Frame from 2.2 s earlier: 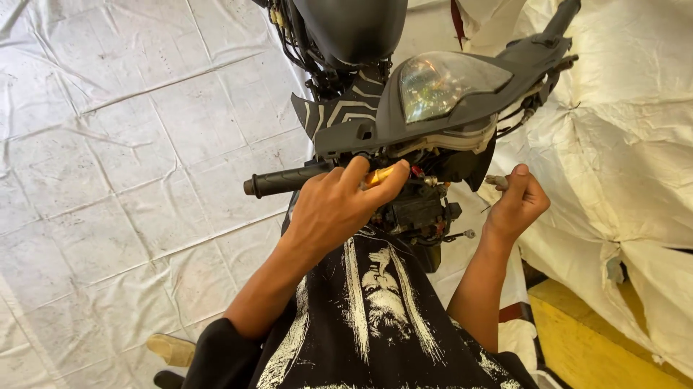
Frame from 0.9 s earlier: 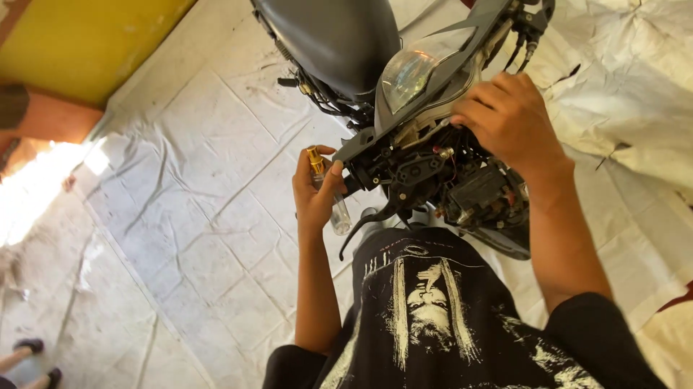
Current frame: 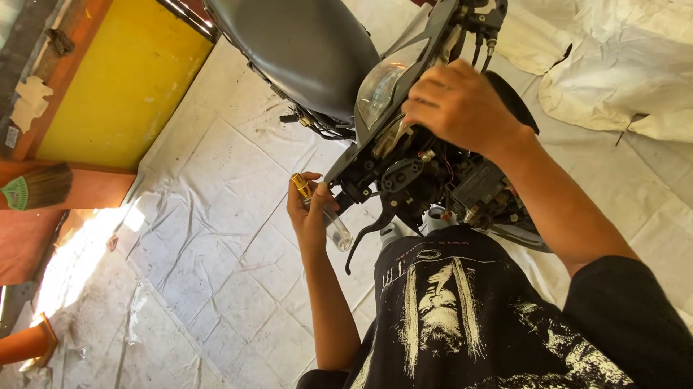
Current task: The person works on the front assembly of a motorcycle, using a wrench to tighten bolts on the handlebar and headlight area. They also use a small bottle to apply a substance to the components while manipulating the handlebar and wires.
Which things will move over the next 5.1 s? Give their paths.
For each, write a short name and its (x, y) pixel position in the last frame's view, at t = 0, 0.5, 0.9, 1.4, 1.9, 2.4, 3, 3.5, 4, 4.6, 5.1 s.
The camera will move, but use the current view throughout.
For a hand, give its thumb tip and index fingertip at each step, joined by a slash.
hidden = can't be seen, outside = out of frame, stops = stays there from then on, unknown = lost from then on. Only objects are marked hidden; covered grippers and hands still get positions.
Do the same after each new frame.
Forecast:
small grey toothbrush-like tool: (401, 130) (393, 141) (406, 125) (405, 130) (422, 127) (425, 122) (428, 122) (427, 138) (418, 138) (425, 133) (438, 125)
right hand: (406, 108)/(411, 104) (399, 116)/(405, 109) (406, 116)/(415, 112) (404, 115)/(420, 118) (421, 113)/(434, 115) (424, 112)/(435, 114) (428, 110)/(438, 114) (435, 120)/(446, 122) (430, 123)/(446, 125) (432, 118)/(453, 119) (447, 117)/(464, 116)

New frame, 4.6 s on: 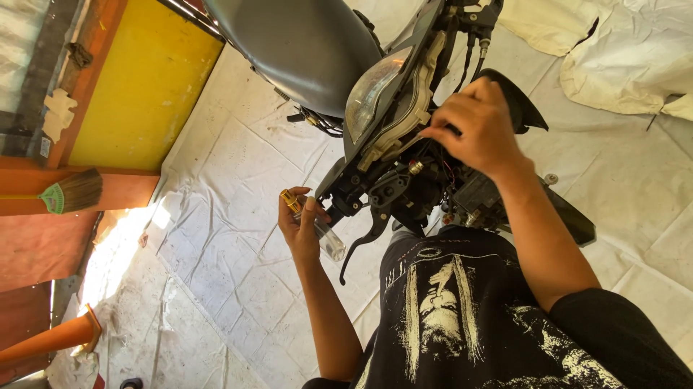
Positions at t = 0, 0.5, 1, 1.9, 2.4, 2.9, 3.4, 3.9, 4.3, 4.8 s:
small grey toothbrush-like tool: (415, 139) (430, 130) (426, 134) (432, 124) (436, 119) (441, 117) (438, 127) (433, 126) stops
right hand: (421, 124)/(443, 124) (439, 121)/(456, 118) (437, 124)/(454, 120) (428, 127)/(447, 119) (430, 126)/(448, 119) (432, 125)/(451, 120) (437, 124)/(455, 120) (429, 123)/(447, 123) (426, 119)/(441, 116) (428, 122)/(448, 119)

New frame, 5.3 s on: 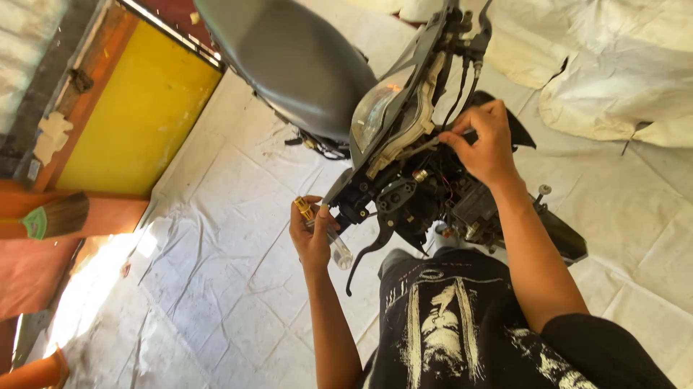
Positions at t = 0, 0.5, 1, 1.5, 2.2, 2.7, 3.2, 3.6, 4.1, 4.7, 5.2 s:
small clear spray bottle with gold nozzle: (326, 234) (324, 219) (312, 215) (314, 201) (312, 198) (321, 190) (320, 193) (321, 192) (323, 195) (325, 192) (330, 185)
small grey toothbrush-like tool: (432, 143) (431, 162) (428, 186) (392, 195) (387, 209) (398, 199) (393, 210) (393, 203) (388, 209) (390, 211) (409, 190)
left hand: (323, 206)/(319, 199) (332, 192)/(327, 188) (324, 187)/(319, 185) (322, 175)/(316, 172) (318, 171)/(314, 175) (329, 167)/(322, 169) (327, 170)/(326, 175) (328, 170)/(326, 174) (329, 171)/(326, 175) (333, 173)/(331, 171) (344, 170)/(340, 167)
right hand: (438, 133)/(457, 135) (448, 162)/(451, 165) (440, 204)/(438, 198) (418, 208)/(403, 204) (406, 224)/(408, 223) (413, 214)/(415, 211) (414, 222)/(415, 218) (414, 217)/(416, 217) (409, 219)/(412, 220) (410, 224)/(412, 224) (425, 210)/(430, 218)

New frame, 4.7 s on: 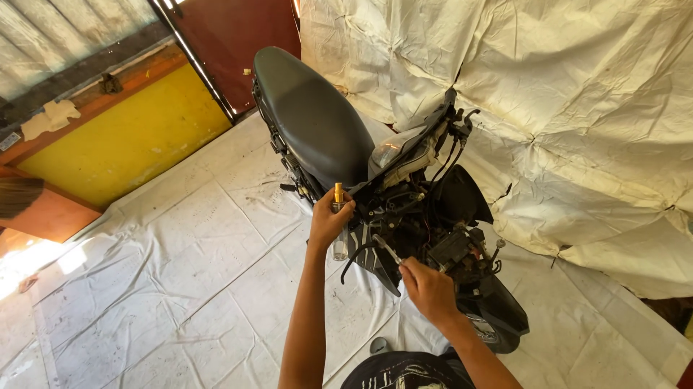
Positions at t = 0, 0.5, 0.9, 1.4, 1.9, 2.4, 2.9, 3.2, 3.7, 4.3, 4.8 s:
small grey toothbrush-like tool: (390, 252) (408, 240) (393, 255) (406, 241) (396, 249) (392, 264) (395, 257) (389, 264) (363, 286) (374, 282) (390, 265)
left hand: (351, 205)/(350, 204) (360, 207)/(357, 204) (360, 208)/(358, 204) stops
right hand: (405, 268)/(406, 268) (419, 260)/(422, 269) (413, 267)/(416, 273) (417, 256)/(422, 263) (411, 264)/(416, 268) (402, 279)/(407, 287) (400, 277)/(403, 279) (393, 278)/(397, 279) (379, 295)/(386, 301) (378, 293)/(386, 302) (392, 282)/(397, 287)

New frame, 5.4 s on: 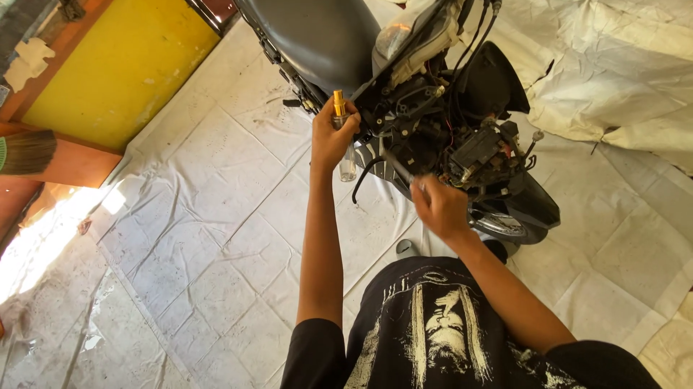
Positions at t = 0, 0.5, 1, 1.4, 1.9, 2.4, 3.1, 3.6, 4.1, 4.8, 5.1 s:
small grey toothbrush-like tool: (402, 170) (389, 182) (394, 175) (402, 158) (396, 169) (404, 155) (402, 141) (395, 139) (395, 136) (413, 148) (407, 152)
right hand: (414, 186)/(419, 186) (393, 195)/(393, 195) (401, 189)/(401, 190) (409, 183)/(412, 184) (412, 181)/(413, 180) (421, 163)/(428, 168) (416, 152)/(434, 166) (407, 154)/(425, 168) (413, 148)/(425, 166) (420, 166)/(425, 172) (418, 167)/(419, 169)

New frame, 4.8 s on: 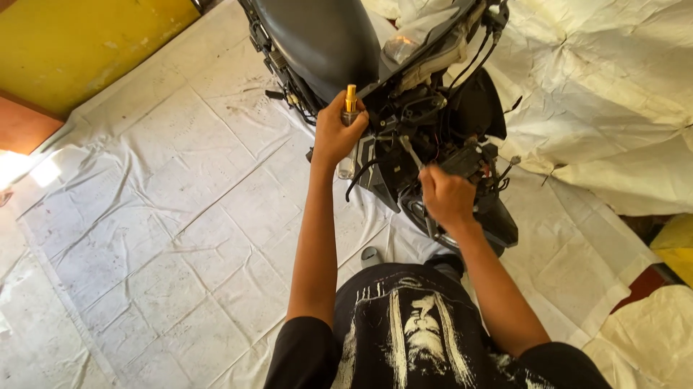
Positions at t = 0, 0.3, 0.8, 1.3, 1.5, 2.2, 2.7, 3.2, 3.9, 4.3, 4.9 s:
small clear spray bottle with gold nozzle: (349, 129) (348, 128) (345, 130) (343, 133) (344, 130) (337, 133) (338, 131) (336, 133) stops
small grey toothbrush-like tool: (414, 156) (407, 159) (397, 171) (393, 176) (386, 170) (395, 162) (389, 173) (395, 159) (383, 173) (384, 170) (386, 165)
left hand: (365, 114)/(361, 109) (363, 113)/(360, 107) (363, 117)/(360, 112) (361, 117)/(358, 112) (361, 115)/(357, 110) (354, 115)/(351, 110) (354, 114)/(351, 110) (352, 114)/(350, 112) stops
right hand: (419, 173)/(422, 180) (417, 174)/(416, 177) (401, 177)/(396, 187) (395, 177)/(384, 191) (387, 177)/(378, 190) (395, 166)/(385, 179) (391, 171)/(380, 184) (392, 164)/(380, 177) (382, 177)/(370, 189) (385, 171)/(372, 183) (386, 166)/(374, 178)

